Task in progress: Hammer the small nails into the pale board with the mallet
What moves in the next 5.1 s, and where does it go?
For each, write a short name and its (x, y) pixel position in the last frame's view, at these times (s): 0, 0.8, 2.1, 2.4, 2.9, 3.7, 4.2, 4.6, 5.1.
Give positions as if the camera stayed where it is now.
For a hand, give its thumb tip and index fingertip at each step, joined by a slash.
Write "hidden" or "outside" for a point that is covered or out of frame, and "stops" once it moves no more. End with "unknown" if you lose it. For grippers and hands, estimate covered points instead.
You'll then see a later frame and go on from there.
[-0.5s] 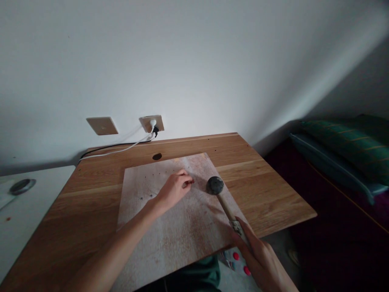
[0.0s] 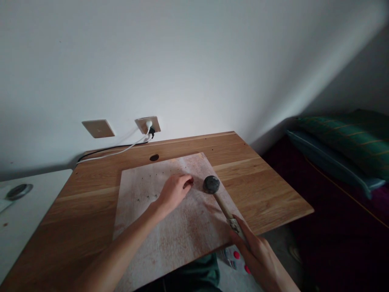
black rubber mallet with wooden handle: (222, 205) (223, 207) (220, 205) (221, 205) (212, 199) (221, 201) (226, 205) (228, 205) (232, 207)
small metal nail: (191, 182) (193, 186) (192, 182) (191, 182) (192, 183) (186, 186) (182, 188) (182, 188) hidden
small metal nail: hidden hidden hidden hidden hidden hidden hidden (184, 170) (202, 177)
left hand: (189, 185)/(193, 186) (191, 188)/(194, 188) (190, 188)/(195, 181) (191, 188)/(195, 182) (191, 188)/(194, 178) (191, 188)/(194, 174) (176, 174)/(182, 172) (179, 181)/(182, 182) (197, 183)/(203, 184)
right hand: (233, 230)/(227, 216) (233, 232)/(229, 218) (230, 230)/(228, 217) (230, 227)/(227, 216) (220, 221)/(216, 211) (225, 225)/(226, 211) (235, 228)/(232, 217) (236, 229)/(234, 219) (240, 230)/(235, 222)

